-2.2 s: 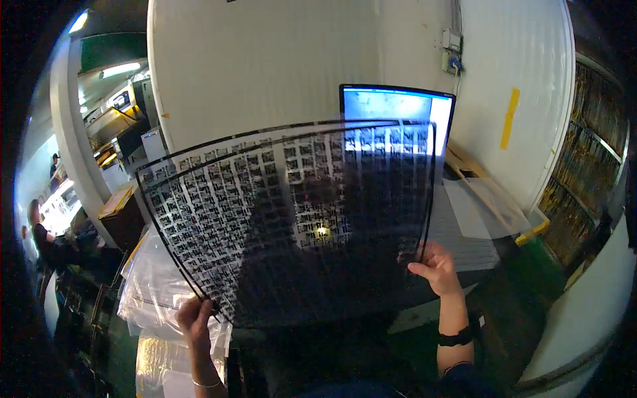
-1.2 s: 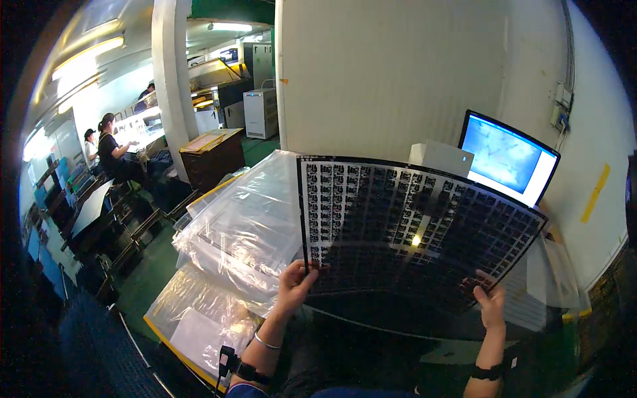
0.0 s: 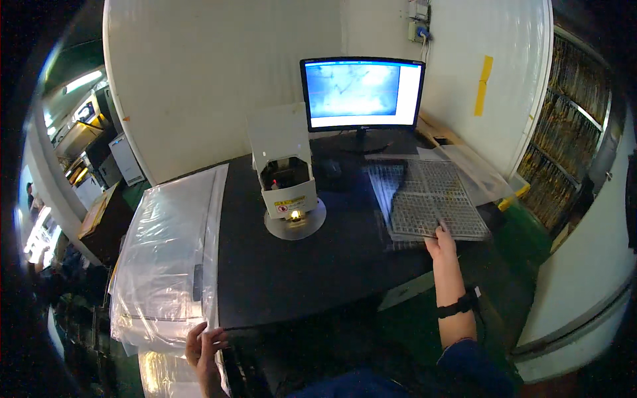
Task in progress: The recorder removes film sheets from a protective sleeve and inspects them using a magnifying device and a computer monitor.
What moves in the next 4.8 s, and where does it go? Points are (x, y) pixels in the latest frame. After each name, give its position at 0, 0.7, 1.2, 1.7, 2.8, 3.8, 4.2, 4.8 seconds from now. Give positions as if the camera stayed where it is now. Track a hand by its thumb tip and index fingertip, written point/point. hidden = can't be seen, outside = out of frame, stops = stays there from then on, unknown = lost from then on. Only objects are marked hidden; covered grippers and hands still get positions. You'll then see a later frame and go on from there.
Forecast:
black film sheets with grid pattern: (430, 199) (410, 203) stops
clear plastic film sleeve: (169, 254) (169, 254) (169, 254) (169, 254) (171, 258) (161, 301) (164, 300) (155, 389)
large black circuit film sheet: hidden (171, 266) (171, 266) (171, 266) (173, 257) (161, 301) (164, 300) (160, 383)
left hand: (206, 335)/(205, 324) (157, 350)/(145, 356) (134, 326)/(140, 325) (187, 283)/(165, 265) (190, 265)/(188, 266) (167, 375)/(174, 394) (189, 376)/(198, 368) unknown
right hand: (438, 225)/(438, 219) (459, 233)/(452, 227) (416, 233)/(413, 224) (378, 252)/(374, 249) (378, 253)/(374, 251) (379, 248)/(375, 243) (343, 258)/(337, 253) (186, 359)/(187, 372)

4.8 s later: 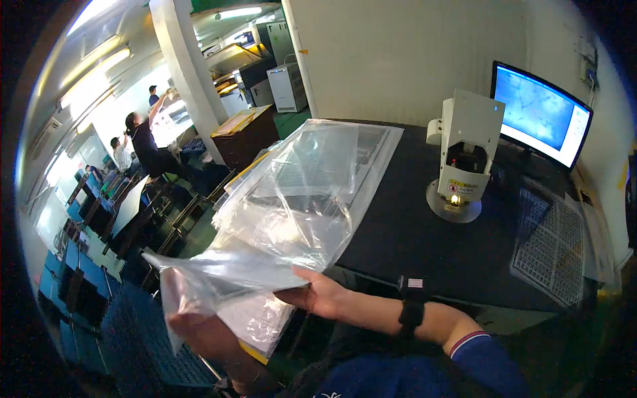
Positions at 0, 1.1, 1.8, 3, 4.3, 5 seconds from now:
clear plastic film sleeve: (234, 279) (343, 77) hidden (380, 104) (362, 169) (448, 195)
large black circuit film sheet: (244, 277) (392, 47) hidden (409, 69) (389, 154) (466, 195)
left hand: (182, 325)/(175, 308) (217, 316)/(250, 251) (255, 255)/(276, 265) (253, 216)/(245, 188) (308, 243)/(305, 227) (399, 240)/(403, 233)
right hand: (293, 270)/(282, 281) (482, 127)/(483, 109) unknown

